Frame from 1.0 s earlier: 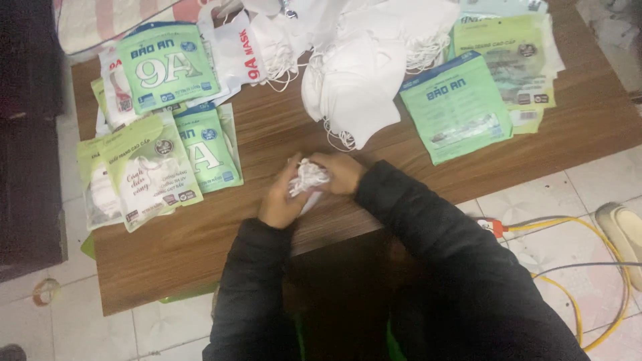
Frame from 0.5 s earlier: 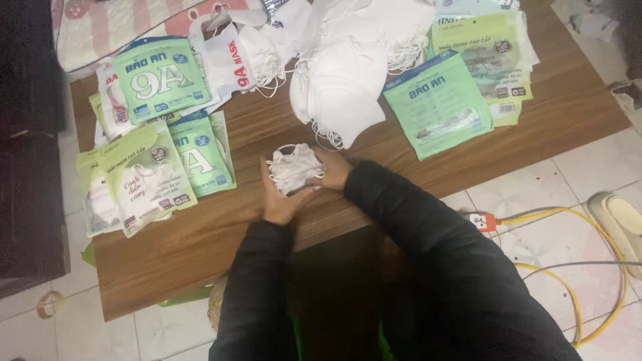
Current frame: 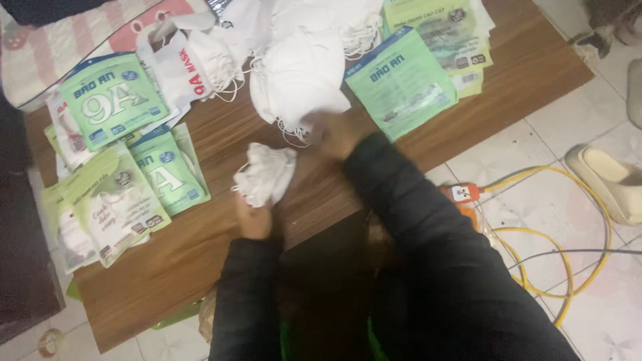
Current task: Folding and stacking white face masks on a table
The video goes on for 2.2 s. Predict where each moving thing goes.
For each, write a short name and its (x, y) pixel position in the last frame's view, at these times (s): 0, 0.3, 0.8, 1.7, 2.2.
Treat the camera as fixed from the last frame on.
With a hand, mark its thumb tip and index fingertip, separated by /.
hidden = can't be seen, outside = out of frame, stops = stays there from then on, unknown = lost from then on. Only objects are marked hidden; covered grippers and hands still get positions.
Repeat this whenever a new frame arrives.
stack of white face masks: (265, 174) (221, 184) (204, 193) (189, 207) (282, 205)
green Bao An mask pouch: (400, 84) (394, 84) (415, 54) (245, 180) (234, 184)
left hand: (273, 179)/(253, 167) (229, 199)/(212, 188) (210, 202)/(199, 200) (197, 217)/(181, 210) (267, 212)/(268, 203)
right hand: (303, 141)/(306, 116) (416, 92)/(446, 64) (446, 63)/(457, 55) (253, 232)/(251, 224) (279, 207)/(271, 185)

